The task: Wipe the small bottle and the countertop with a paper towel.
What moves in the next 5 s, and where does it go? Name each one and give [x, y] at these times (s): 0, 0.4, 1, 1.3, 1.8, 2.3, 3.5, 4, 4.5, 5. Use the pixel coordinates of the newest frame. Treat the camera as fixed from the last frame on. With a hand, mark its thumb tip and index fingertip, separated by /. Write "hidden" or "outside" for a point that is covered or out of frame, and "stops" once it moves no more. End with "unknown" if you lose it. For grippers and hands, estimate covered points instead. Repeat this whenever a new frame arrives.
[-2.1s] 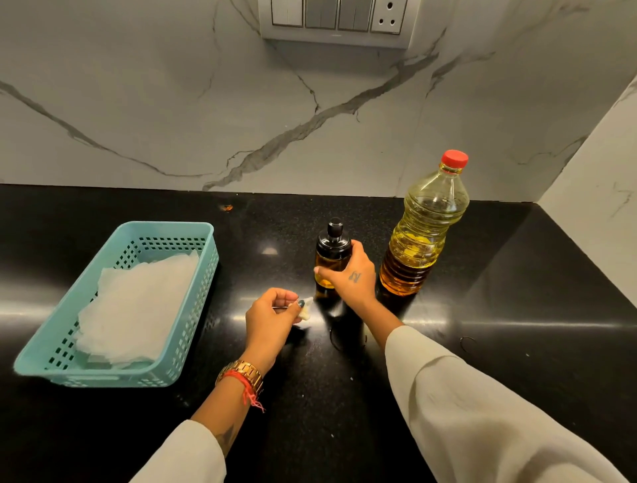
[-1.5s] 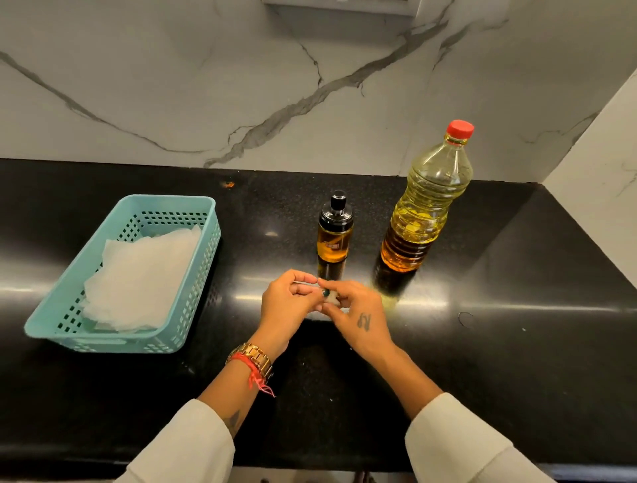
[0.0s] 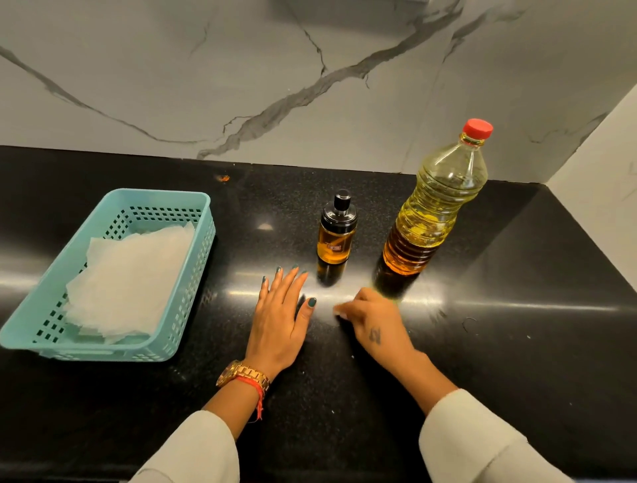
small folded paper towel: [338, 317] hidden hidden hidden hidden [331, 321] [397, 313] [410, 315] [424, 321] [430, 329]
left hand: [312, 296]/[306, 268] [309, 296]/[303, 269] [309, 296]/[303, 269] [313, 296]/[305, 270] [315, 300]/[305, 273] [320, 302]/[303, 273] [316, 298]/[301, 273] [321, 302]/[302, 272] stops
right hand: [345, 311]/[336, 303] [313, 316]/[306, 311] [357, 315]/[345, 307] [326, 301]/[316, 291] [342, 315]/[334, 306] [344, 324]/[329, 309] [408, 319]/[396, 309] [422, 318]/[415, 313] [438, 333]/[424, 322] [447, 347]/[432, 333]

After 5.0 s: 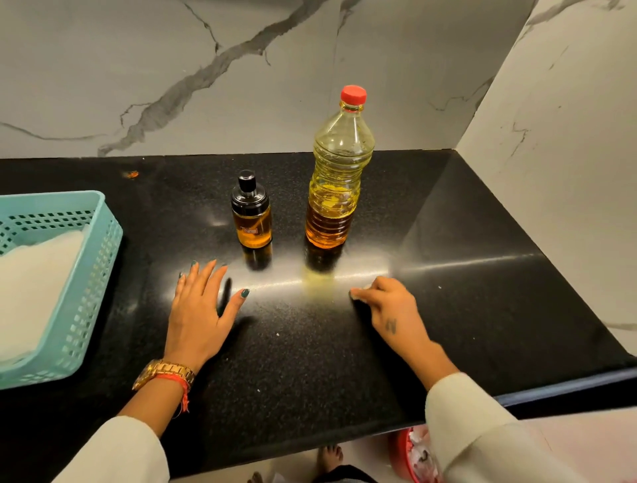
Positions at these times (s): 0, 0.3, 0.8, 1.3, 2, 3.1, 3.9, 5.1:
small folded paper towel: [353, 296] [333, 271] [351, 268] [366, 260] [329, 269] [360, 299] [389, 272] [388, 306]
right hand: [369, 309]/[355, 299] [344, 277]/[334, 269] [367, 278]/[354, 271] [380, 269]/[371, 264] [344, 274]/[333, 267] [369, 309]/[358, 301] [399, 273]/[389, 265] [395, 308]/[389, 297]

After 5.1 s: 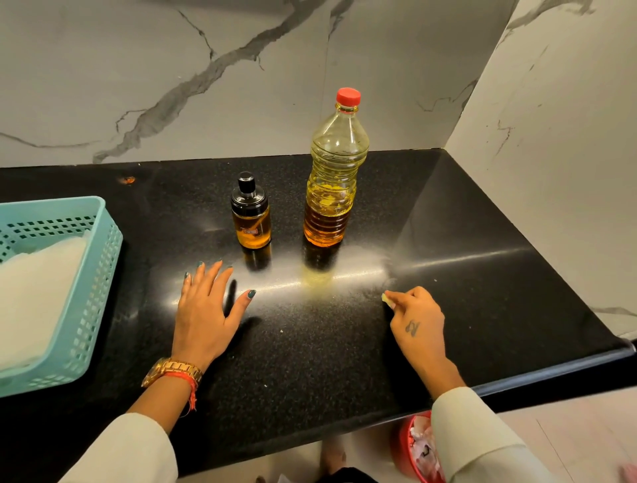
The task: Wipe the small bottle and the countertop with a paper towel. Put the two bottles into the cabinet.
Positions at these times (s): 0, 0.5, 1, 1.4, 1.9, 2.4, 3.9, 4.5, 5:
small folded paper towel: [387, 300] [282, 306] [267, 311] [335, 323] [527, 414] [521, 460] hidden hidden hidden
left hand: [249, 290]/[229, 266] [245, 288]/[227, 267] [242, 289]/[230, 270] [292, 283]/[286, 263] [548, 393]/[533, 361] [546, 443]/[540, 422] outside/[608, 306] outside unknown
right hand: [394, 302]/[388, 292] [287, 311]/[283, 299] [266, 308]/[264, 297] [335, 318]/[338, 309] [532, 415]/[531, 406] [521, 468]/[526, 459] outside outside/[580, 57] unknown

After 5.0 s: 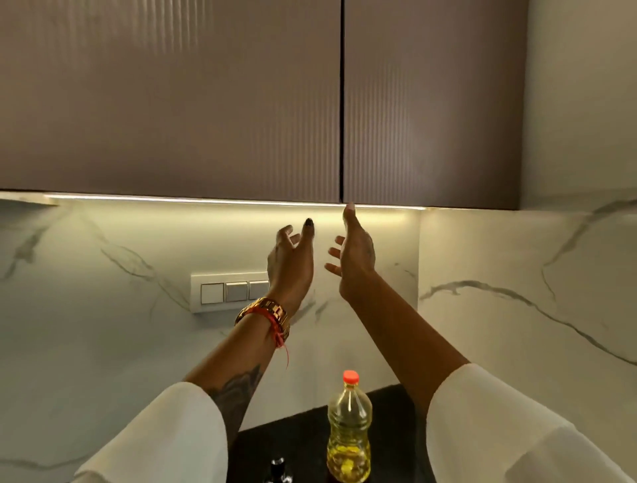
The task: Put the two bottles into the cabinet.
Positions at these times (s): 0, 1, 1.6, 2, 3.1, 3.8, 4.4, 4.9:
brown ribbed cabinet door: [174, 100] [164, 79] [110, 7] outside hidden outside outside outside
left hand: [308, 219]/[293, 221] [309, 189]/[302, 186] [309, 169]/[314, 165] [199, 120]/[258, 114] unknown
right hand: [348, 208]/[342, 227] [364, 182]/[349, 193] [406, 146]/[385, 164] [397, 24]/[367, 92] unknown

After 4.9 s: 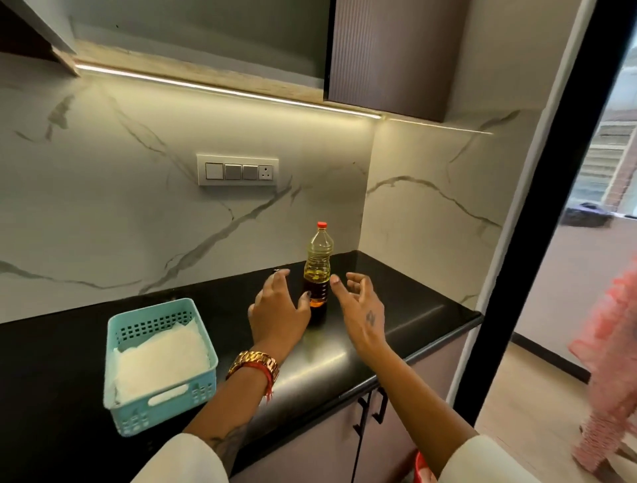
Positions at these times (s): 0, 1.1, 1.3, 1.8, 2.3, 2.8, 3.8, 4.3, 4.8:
small oil dispenser bottle with black cap: hidden [275, 295] [273, 297] [270, 302] [272, 300] [271, 279] [262, 159] [248, 54] outside
large plastic oil bottle with red cap: [317, 266] [318, 263] [317, 263] [314, 266] [314, 263] [310, 245] [320, 118] [310, 16] outside
left hand: [305, 291]/[286, 267] [291, 296]/[262, 283] [291, 297]/[259, 285] [289, 302]/[266, 295] [289, 302]/[268, 293] [289, 287]/[270, 274] [286, 172]/[252, 153] [273, 84]/[254, 68] [207, 12]/outside
right hand: [335, 274]/[345, 272] [308, 283]/[330, 267] [304, 283]/[327, 263] [303, 292]/[323, 272] [304, 291]/[321, 271] [302, 275]/[316, 253] [304, 166]/[322, 141] [290, 70]/[301, 50] outside

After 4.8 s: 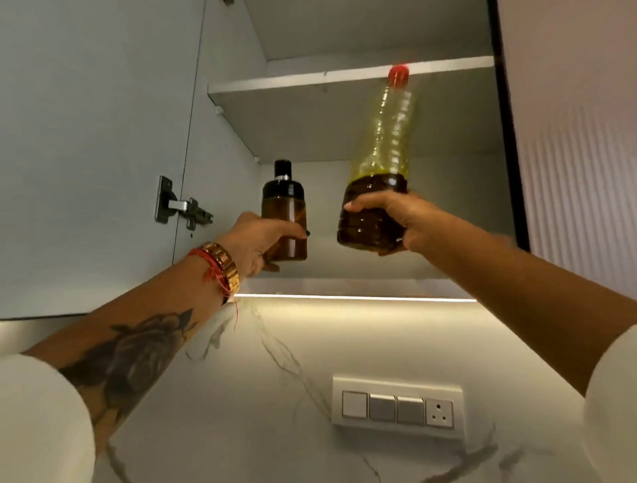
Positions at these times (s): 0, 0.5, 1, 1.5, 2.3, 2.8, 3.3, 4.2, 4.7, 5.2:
small oil dispenser bottle with black cap: [285, 212] [273, 241] [274, 247] [269, 240] [269, 240] [269, 240] [269, 240] hidden hidden hidden
large plastic oil bottle with red cap: [382, 164] [335, 217] [339, 217] [335, 211] [335, 211] [335, 211] [335, 211] hidden hidden hidden
brown ribbed cabinet door: [90, 149] [90, 149] [90, 149] [90, 149] [90, 149] [90, 149] [90, 149] outside [273, 23] [331, 49]
left hand: [307, 235]/[283, 223] [294, 258]/[282, 246] [294, 265]/[284, 253] [282, 241]/[248, 228] [181, 217]/[152, 202] unknown
right hand: [346, 209]/[373, 197] [315, 255]/[342, 235] [315, 257]/[349, 240] [320, 230]/[363, 218] [336, 156]/[410, 188] unknown

